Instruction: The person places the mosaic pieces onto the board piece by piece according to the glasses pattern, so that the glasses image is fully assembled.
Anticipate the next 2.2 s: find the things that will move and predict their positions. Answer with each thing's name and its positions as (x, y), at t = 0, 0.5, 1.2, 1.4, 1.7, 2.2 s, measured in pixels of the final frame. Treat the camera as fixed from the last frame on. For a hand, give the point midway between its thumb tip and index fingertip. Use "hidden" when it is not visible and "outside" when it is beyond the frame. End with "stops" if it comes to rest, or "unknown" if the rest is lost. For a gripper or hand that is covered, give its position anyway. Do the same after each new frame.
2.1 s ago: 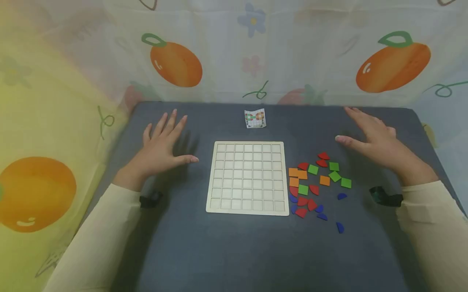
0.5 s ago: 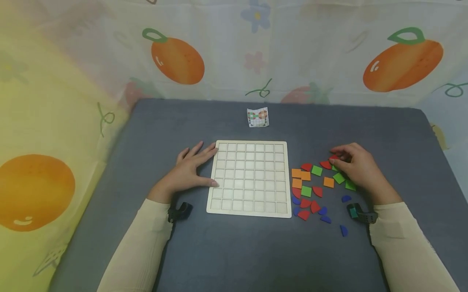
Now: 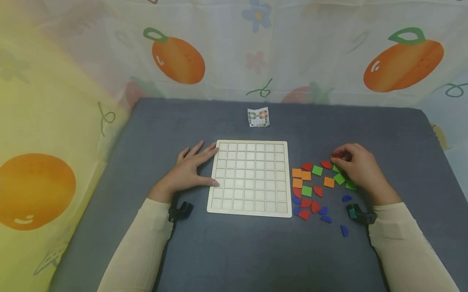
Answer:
right hand: (326, 159) (324, 154) (305, 152) (292, 152) (273, 150) (246, 152)

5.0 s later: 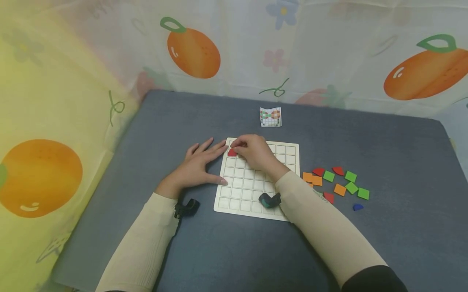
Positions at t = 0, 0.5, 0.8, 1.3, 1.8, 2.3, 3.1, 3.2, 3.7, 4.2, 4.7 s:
green square piece: (329, 176) (329, 176) (329, 176) (329, 176) (329, 176) (329, 176) (330, 173) (330, 173) (331, 165) (324, 159) (300, 152)
right hand: (229, 149) (228, 150) (226, 146) (243, 132) (290, 130) (331, 143) (323, 174) (323, 174) (326, 164) (318, 158) (293, 153)

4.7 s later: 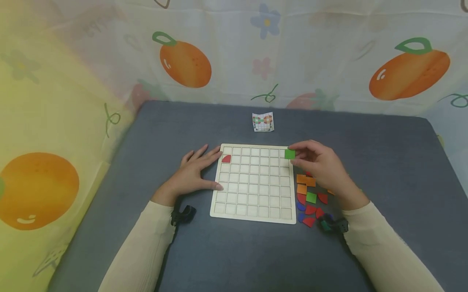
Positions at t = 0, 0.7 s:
green square piece: (290, 154) (254, 154)
right hand: (285, 156) (252, 156)

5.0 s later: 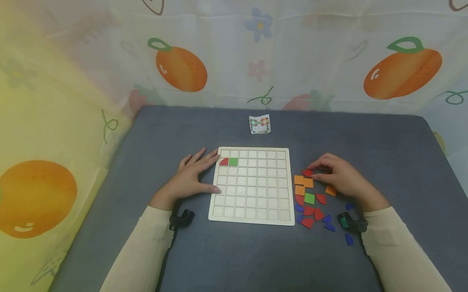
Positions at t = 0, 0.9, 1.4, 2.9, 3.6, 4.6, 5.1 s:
red quarter-circle piece: (309, 173) (305, 169) (298, 163) (244, 161) stops
right hand: (305, 173) (298, 169) (291, 163) (239, 160) (237, 159) (236, 160) (238, 148)

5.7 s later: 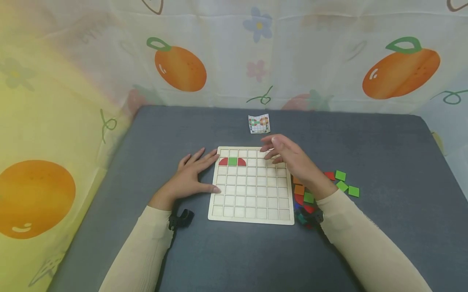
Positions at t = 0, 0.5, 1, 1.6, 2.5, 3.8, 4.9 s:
orange square piece: (308, 182) (308, 182) (308, 182) (308, 183) (309, 171) (263, 167) (226, 168)
right hand: (262, 142) (293, 147) (327, 144) (302, 172) (302, 169) (261, 169) (221, 169)

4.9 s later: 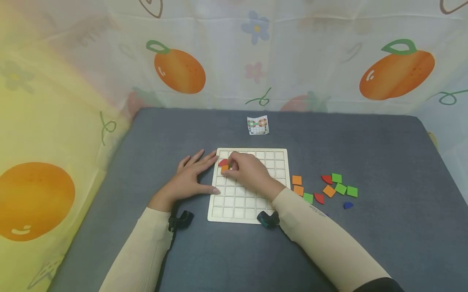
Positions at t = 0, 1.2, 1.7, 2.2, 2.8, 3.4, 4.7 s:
orange square piece: (297, 180) (297, 180) (297, 180) (297, 180) (297, 180) (297, 178) (294, 170)
right hand: (220, 170) (216, 166) (232, 163) (262, 158) (296, 158) (292, 178) (292, 172)

